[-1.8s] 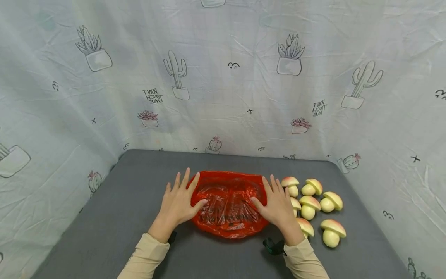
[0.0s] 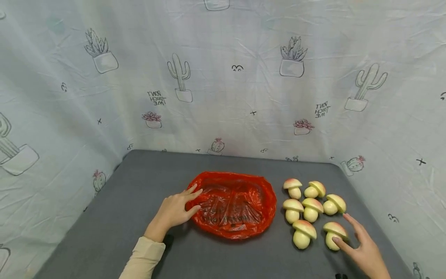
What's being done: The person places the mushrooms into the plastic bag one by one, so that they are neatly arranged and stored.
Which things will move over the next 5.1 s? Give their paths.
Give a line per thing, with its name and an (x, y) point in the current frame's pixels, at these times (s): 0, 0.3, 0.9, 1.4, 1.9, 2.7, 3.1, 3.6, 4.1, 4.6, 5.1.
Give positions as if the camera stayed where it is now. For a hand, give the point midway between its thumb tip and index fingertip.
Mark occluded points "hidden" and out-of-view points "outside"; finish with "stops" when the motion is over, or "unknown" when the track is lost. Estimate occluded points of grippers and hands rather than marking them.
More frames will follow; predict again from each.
cream toy mushroom with pink cap: (335, 235) (335, 235) (335, 235) (335, 235) (337, 235) (327, 218) (312, 209) (286, 198) (255, 194) (231, 191) (217, 190)
right hand: (340, 225) (334, 227) (331, 230) (331, 232) (333, 232) (325, 216) (310, 208) (284, 198) (251, 193) (225, 189) (211, 189)

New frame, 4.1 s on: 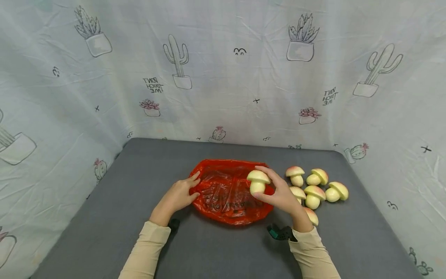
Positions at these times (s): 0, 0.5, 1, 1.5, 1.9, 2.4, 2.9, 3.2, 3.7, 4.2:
cream toy mushroom with pink cap: (258, 182) (233, 179) (219, 178) (212, 180) (211, 181) stops
right hand: (253, 182) (226, 178) (212, 177) (205, 179) (203, 181) (202, 182) (204, 182) (205, 180) (210, 178) (221, 177)

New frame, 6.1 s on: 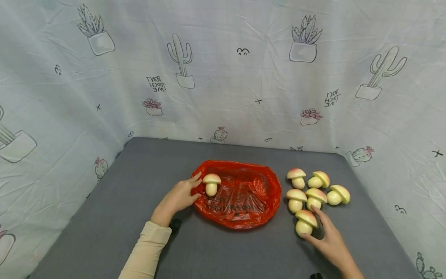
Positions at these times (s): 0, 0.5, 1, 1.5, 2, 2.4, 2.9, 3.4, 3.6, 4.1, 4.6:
cream toy mushroom with pink cap: (305, 223) (305, 223) (305, 223) (305, 223) (301, 223) (293, 220) (280, 204) (270, 195) (267, 194) (255, 186) (240, 178)
right hand: (305, 220) (303, 222) (303, 222) (303, 223) (299, 223) (291, 219) (278, 204) (267, 195) (264, 194) (252, 185) (237, 177)

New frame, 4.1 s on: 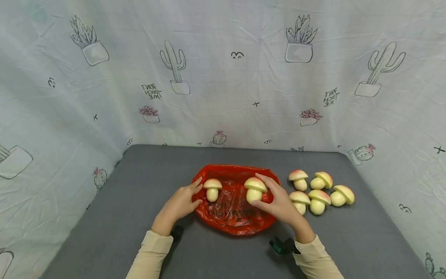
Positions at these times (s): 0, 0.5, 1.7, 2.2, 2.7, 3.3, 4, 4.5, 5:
cream toy mushroom with pink cap: (255, 190) (240, 183) (229, 188) stops
right hand: (252, 189) (236, 181) (224, 186) (224, 187) (226, 186) (235, 185) (268, 186) (304, 194) (337, 196)

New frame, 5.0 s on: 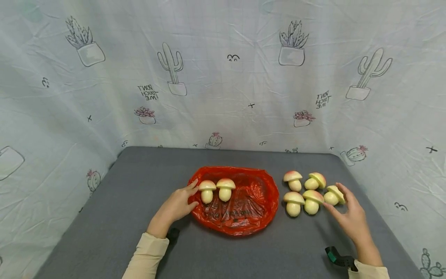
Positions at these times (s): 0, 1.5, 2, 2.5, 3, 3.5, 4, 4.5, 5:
cream toy mushroom with pink cap: (334, 195) (334, 196) (337, 199) (341, 199) (332, 190) (303, 186) (272, 185) (250, 184) (244, 184)
right hand: (331, 194) (336, 195) (340, 198) (345, 198) (335, 189) (304, 186) (271, 185) (248, 183) (241, 183)

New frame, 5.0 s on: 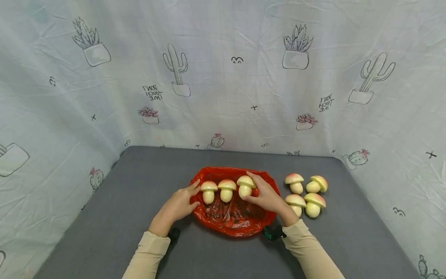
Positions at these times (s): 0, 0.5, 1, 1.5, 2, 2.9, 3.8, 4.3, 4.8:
right hand: (242, 185) (240, 187) (240, 190) (240, 190) (241, 190) (265, 184) (316, 199) (314, 204) (315, 205)

